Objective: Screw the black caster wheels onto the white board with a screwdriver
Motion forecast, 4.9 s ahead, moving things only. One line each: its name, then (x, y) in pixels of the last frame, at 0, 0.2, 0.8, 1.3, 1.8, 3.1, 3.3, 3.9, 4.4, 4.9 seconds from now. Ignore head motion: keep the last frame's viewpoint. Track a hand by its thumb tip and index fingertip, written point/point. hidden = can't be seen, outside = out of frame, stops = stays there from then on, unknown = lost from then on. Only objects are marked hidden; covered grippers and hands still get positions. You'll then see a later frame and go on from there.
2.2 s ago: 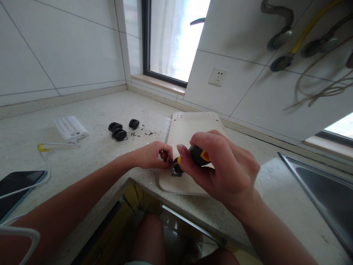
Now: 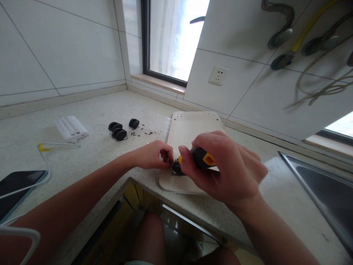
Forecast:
right hand: (185, 147)/(194, 149) (184, 147)/(192, 148) (186, 146)/(195, 148) (186, 145)/(195, 148) (186, 145)/(196, 147) (183, 147)/(190, 150) (180, 150)/(188, 150) (191, 139)/(197, 143) (194, 137)/(202, 138) (192, 136)/(198, 139)

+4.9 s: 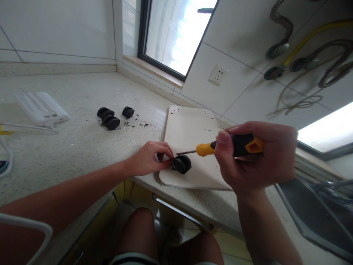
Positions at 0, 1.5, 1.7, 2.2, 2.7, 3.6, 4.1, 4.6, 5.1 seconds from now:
yellow and black screwdriver: (217, 148) (206, 144) (205, 141) (204, 139) (206, 132) (197, 127) (197, 125) stops
left hand: (171, 163)/(173, 162) (169, 164)/(173, 162) (169, 163)/(173, 163) (173, 164)/(172, 160) (175, 167)/(180, 155) (174, 167)/(186, 157) stops
right hand: (216, 132)/(229, 135) (201, 135)/(212, 132) (199, 134)/(212, 129) (200, 133)/(211, 126) (199, 127)/(217, 109) (203, 116)/(204, 106) (205, 116)/(203, 103) stops

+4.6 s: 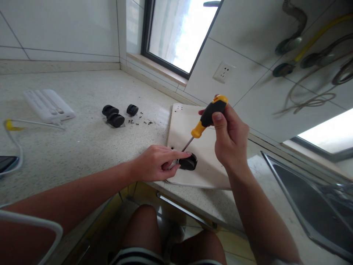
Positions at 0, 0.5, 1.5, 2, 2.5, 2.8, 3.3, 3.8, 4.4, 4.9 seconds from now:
yellow and black screwdriver: (203, 123) (203, 123) (199, 124) (198, 124) (195, 127) (197, 129) (196, 128) (192, 127) (205, 130) (204, 131)
right hand: (215, 113)/(210, 100) (215, 113)/(208, 100) (212, 115)/(205, 96) (210, 115)/(204, 94) (205, 121)/(213, 81) (200, 120)/(204, 99) (205, 115)/(203, 95) (189, 111)/(188, 93) (195, 109)/(197, 100) (200, 113)/(183, 93)

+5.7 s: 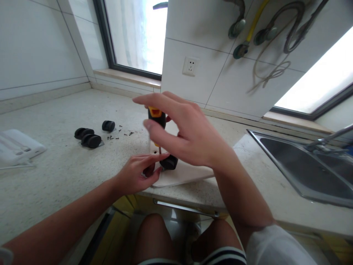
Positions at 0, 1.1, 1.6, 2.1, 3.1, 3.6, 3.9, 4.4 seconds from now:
yellow and black screwdriver: (157, 124) (146, 131) (147, 133) (139, 135) (142, 134) (138, 133) (140, 131) (132, 132)
left hand: (159, 167)/(167, 161) (158, 167)/(154, 173) (158, 167)/(164, 165) (157, 167)/(154, 174) (158, 167)/(166, 163) (158, 167)/(166, 163) (158, 167)/(162, 167) (157, 168)/(156, 172)
right hand: (146, 122)/(133, 108) (129, 126)/(123, 116) (119, 131)/(128, 123) (116, 141)/(115, 127) (131, 129)/(114, 107) (115, 140)/(117, 122) (114, 135)/(122, 120) (123, 139)/(102, 115)

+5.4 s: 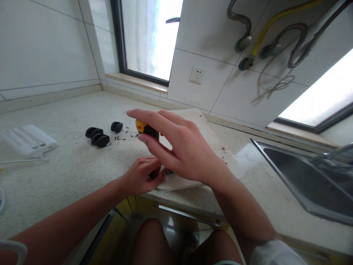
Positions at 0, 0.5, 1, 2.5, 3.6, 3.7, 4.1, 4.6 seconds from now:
yellow and black screwdriver: (150, 135) (152, 137) (149, 137) (226, 172) (240, 188) (239, 187) (244, 181) (242, 183)
black caster wheel: (169, 171) (171, 170) hidden (173, 165) (177, 166) (173, 166) (163, 163) (157, 162)
white board: (188, 149) (188, 149) (188, 149) (188, 149) (201, 153) (199, 152) (193, 150) (189, 148)
left hand: (163, 170)/(161, 175) (163, 170)/(162, 174) (163, 171)/(158, 177) (167, 173)/(175, 156) (190, 183)/(175, 161) (188, 183)/(173, 160) (177, 174)/(161, 158) (153, 154)/(146, 153)
right hand: (145, 136)/(129, 115) (137, 140)/(137, 123) (142, 141)/(130, 120) (227, 179)/(250, 187) (242, 198)/(238, 188) (242, 197)/(237, 187) (241, 192)/(236, 183) (240, 193)/(236, 184)

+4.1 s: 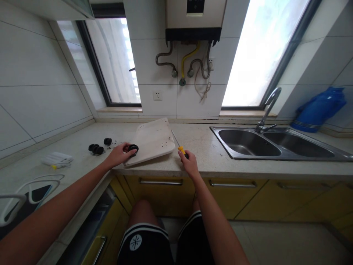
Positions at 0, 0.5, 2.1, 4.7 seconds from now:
black caster wheel: (98, 150) (98, 150) (102, 147) (160, 141)
left hand: (137, 150)/(132, 148) (125, 144)/(124, 147) (107, 148)/(102, 144) (164, 141)/(160, 136)

